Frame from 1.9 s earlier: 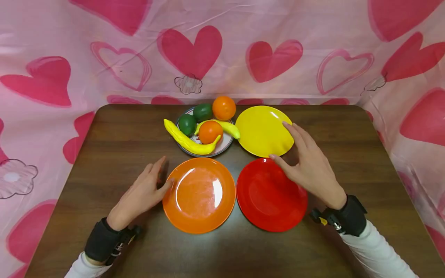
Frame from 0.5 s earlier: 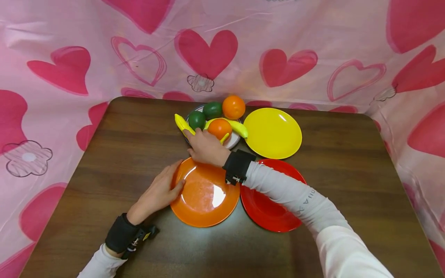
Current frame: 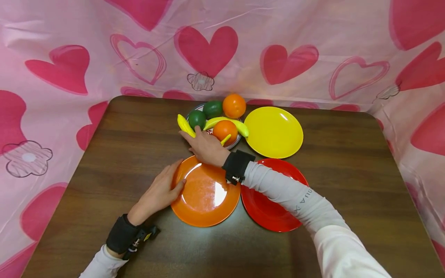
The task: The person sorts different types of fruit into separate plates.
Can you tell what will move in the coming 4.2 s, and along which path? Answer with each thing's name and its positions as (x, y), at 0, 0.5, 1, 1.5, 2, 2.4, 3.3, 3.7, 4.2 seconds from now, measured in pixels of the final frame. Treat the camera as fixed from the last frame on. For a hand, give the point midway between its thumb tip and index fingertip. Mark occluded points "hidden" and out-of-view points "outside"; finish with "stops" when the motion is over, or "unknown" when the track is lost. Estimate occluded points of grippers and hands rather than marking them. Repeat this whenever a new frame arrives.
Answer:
long yellow banana: (199, 140) (198, 145) (198, 161) (198, 187) (203, 198) stops
right hand: (180, 141) (178, 139) (179, 155) (179, 183) (184, 196) (183, 195) (212, 130) stops

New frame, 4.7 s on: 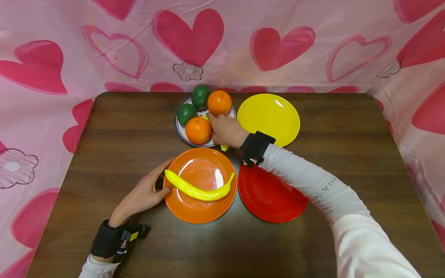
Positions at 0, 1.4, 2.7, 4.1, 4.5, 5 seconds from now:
short pale yellow banana: (217, 127) (215, 122) (201, 160) (207, 162) stops
right hand: (206, 126) (205, 118) (186, 162) (198, 154) (258, 138) (304, 156)

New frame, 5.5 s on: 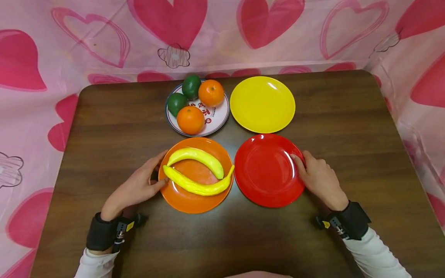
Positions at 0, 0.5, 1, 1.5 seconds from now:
left hand: (165, 167) (156, 138) (188, 107) (201, 115)

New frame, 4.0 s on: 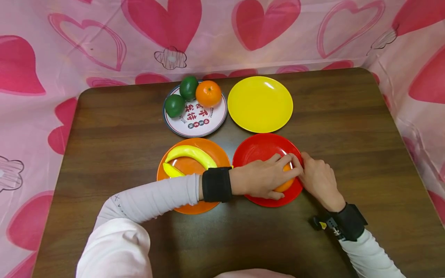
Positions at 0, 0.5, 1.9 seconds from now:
left hand: (290, 186) (289, 188) (218, 86)

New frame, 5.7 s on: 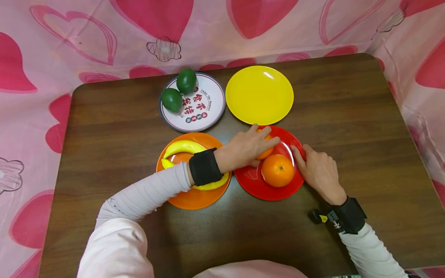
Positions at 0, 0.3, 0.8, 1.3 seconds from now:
left hand: (268, 155) (268, 154) (269, 152) (243, 124)
right hand: (297, 156) (297, 154) (297, 103) (284, 87)

